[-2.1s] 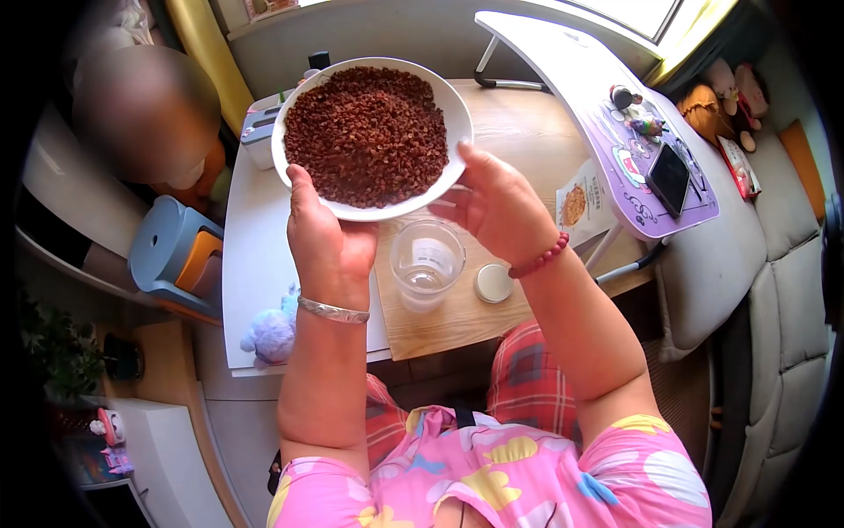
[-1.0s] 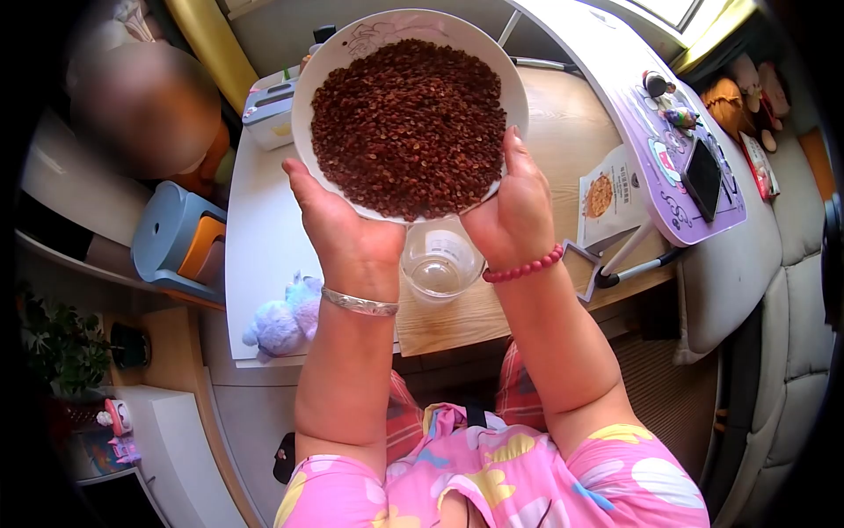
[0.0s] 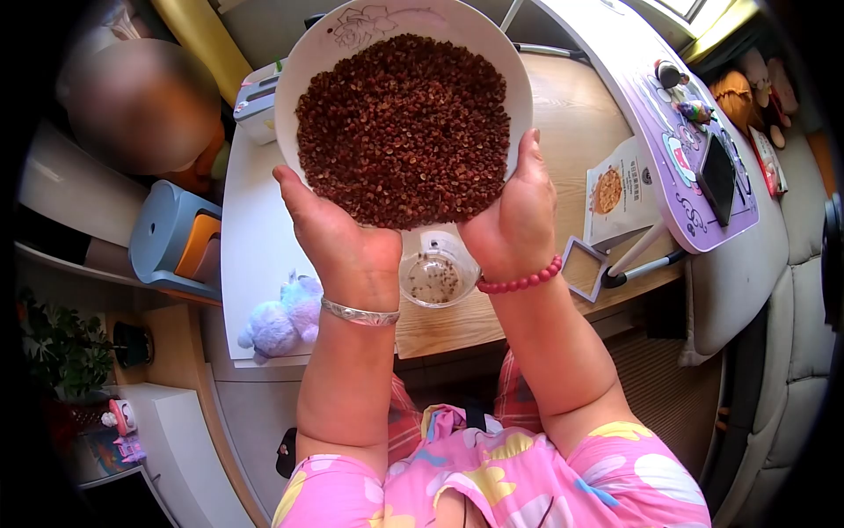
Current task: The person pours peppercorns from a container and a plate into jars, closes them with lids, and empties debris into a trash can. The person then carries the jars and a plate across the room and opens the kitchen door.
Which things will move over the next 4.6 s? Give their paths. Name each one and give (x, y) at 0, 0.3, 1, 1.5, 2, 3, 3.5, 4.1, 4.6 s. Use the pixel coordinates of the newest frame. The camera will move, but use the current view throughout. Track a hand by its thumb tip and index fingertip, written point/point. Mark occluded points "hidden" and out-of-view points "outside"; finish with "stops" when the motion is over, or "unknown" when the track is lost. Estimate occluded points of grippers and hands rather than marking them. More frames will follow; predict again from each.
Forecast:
left hand: (283, 164)/(319, 126) (283, 165)/(317, 125) (277, 167)/(309, 128) (274, 169)/(309, 126) (272, 170)/(308, 126) (263, 182)/(293, 127) (266, 181)/(298, 129) unknown

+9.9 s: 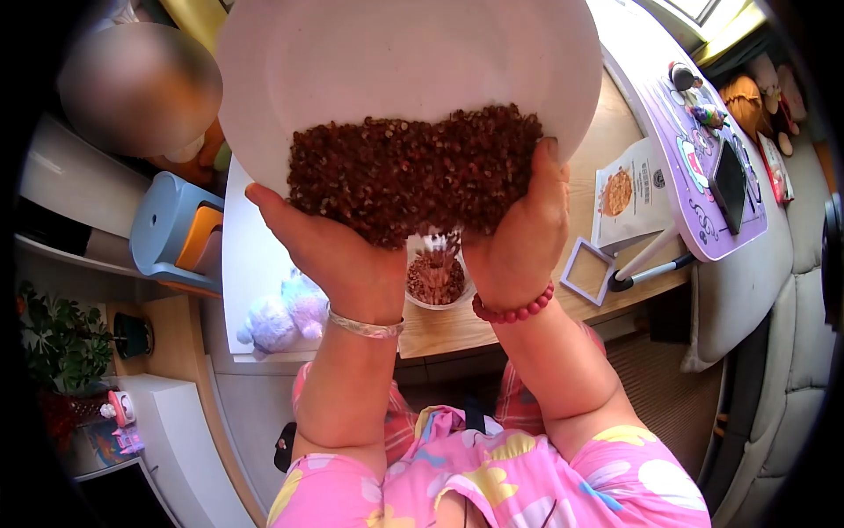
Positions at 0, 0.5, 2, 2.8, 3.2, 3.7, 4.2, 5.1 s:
white plate: (409, 82) (410, 79) (413, 81) (416, 77) (397, 89) (415, 72) (432, 79) (411, 74)
left hand: (246, 182)/(287, 125) (248, 183)/(289, 124) (243, 181)/(285, 126) (247, 172)/(291, 116) (263, 174)/(306, 125) (231, 194)/(277, 120) (240, 210)/(291, 123) (250, 185)/(295, 127)
right hand: (557, 137)/(521, 101) (559, 138)/(530, 101) (552, 142)/(525, 108) (559, 139)/(517, 105) (553, 134)/(511, 95) (539, 133)/(509, 100) (561, 131)/(522, 96) (549, 132)/(514, 89)

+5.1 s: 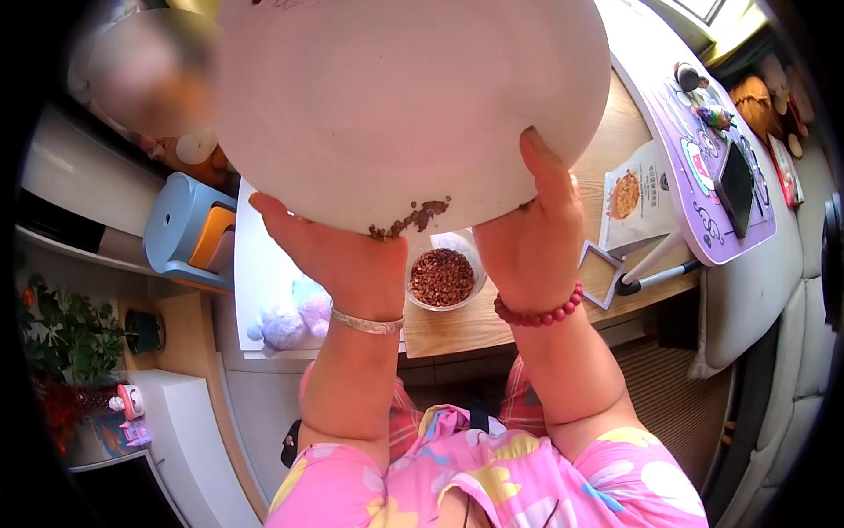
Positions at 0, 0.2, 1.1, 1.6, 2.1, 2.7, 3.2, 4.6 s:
white plate: (410, 82) (427, 77) (400, 67) (367, 76) (408, 63) (458, 51) (470, 52) (266, 165)
left hand: (260, 188)/(303, 133) (252, 213)/(298, 135) (245, 223)/(295, 131) (253, 195)/(299, 126) (249, 208)/(303, 133) (289, 186)/(329, 118) (433, 175)/(401, 126) (241, 233)/(276, 208)
right hand: (544, 136)/(511, 94) (547, 138)/(521, 95) (564, 145)/(513, 101) (606, 162)/(501, 93) (573, 136)/(502, 85) (592, 133)/(535, 84) (587, 129)/(545, 88) (724, 182)/(698, 161)

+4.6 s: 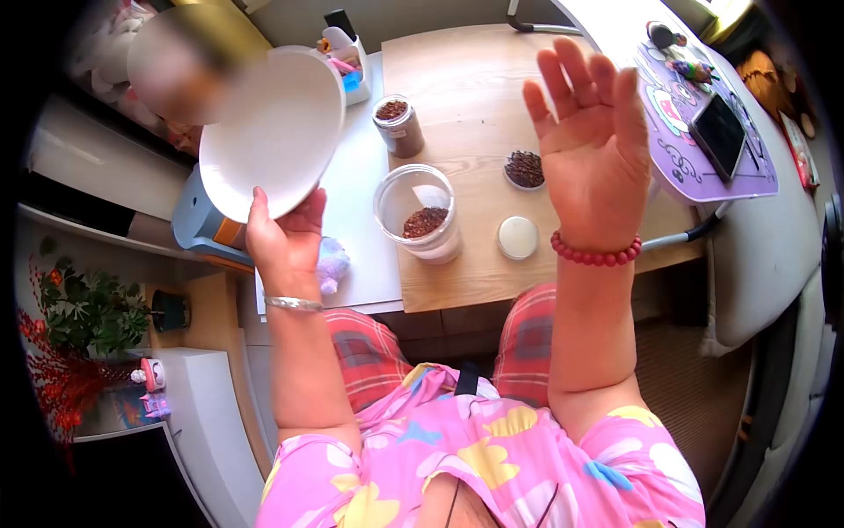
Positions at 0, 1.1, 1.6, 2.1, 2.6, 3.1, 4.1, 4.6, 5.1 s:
white plate: (273, 133) (331, 191) stops
glass jar of peppercorns: (398, 127) (398, 127) (398, 127) (398, 127) (398, 127) (398, 127) (329, 127) (322, 375) (393, 475)
silver metal jar lid: (517, 238) (514, 237) (510, 222) (507, 227) (507, 230) (508, 208) (479, 103) (333, 344) (382, 503)
left hand: (254, 189)/(283, 170) (324, 209)/(338, 204) (334, 222)/(356, 230) (432, 265)/(386, 214) (449, 248)/(400, 202) (373, 245)/(364, 195) (339, 126)/(318, 115) (276, 397)/(344, 317) (331, 468)/(445, 447)
right hand: (640, 84)/(602, 69) (520, 246)/(516, 209) (509, 242)/(508, 199) (510, 247)/(505, 208) (513, 250)/(507, 213) (508, 229)/(509, 188) (482, 129)/(499, 80) (361, 423)/(315, 291) outside/(355, 475)

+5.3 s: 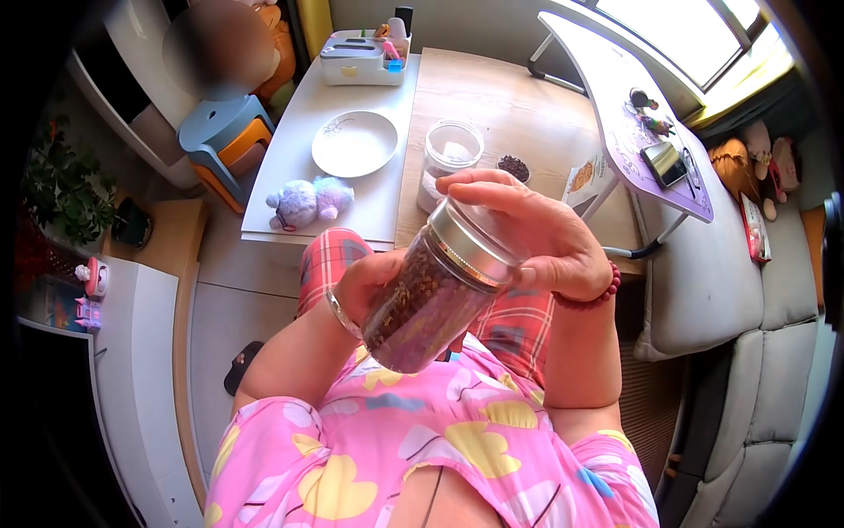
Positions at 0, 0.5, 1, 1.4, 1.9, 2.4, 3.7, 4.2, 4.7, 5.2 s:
tall clear plastic container: (450, 161) (450, 161) (450, 161) (450, 161) (450, 161) (450, 161) (431, 126) (447, 94) stops
glass jar of peppercorns: (429, 298) (441, 272) (445, 305) (450, 289) (472, 269) (471, 301) (537, 137) (546, 140) stops
silver metal jar lid: (475, 240) (468, 218) (473, 261) (468, 254) (497, 248) (509, 257) (549, 122) (556, 128) stops
small round dish of dark debris: (513, 168) (513, 168) (513, 168) (513, 168) (513, 168) (513, 168) (513, 168) (513, 168) (511, 168) (470, 168)
left hand: (390, 261)/(470, 277) (429, 269)/(457, 229) (433, 295)/(471, 275) (449, 286)/(465, 254) (478, 291)/(480, 238) (473, 279)/(498, 273) (441, 163)/(413, 120) (457, 117)/(434, 91) (441, 170)/(409, 145) (431, 165)/(439, 174)
right hand: (529, 287)/(461, 198) (467, 235)/(459, 177) (497, 291)/(459, 222) (517, 268)/(491, 222) (480, 266)/(490, 219) (516, 285)/(495, 212) (530, 122)/(551, 108) (541, 133)/(568, 117) (501, 183)/(529, 163) (467, 182)/(484, 148)

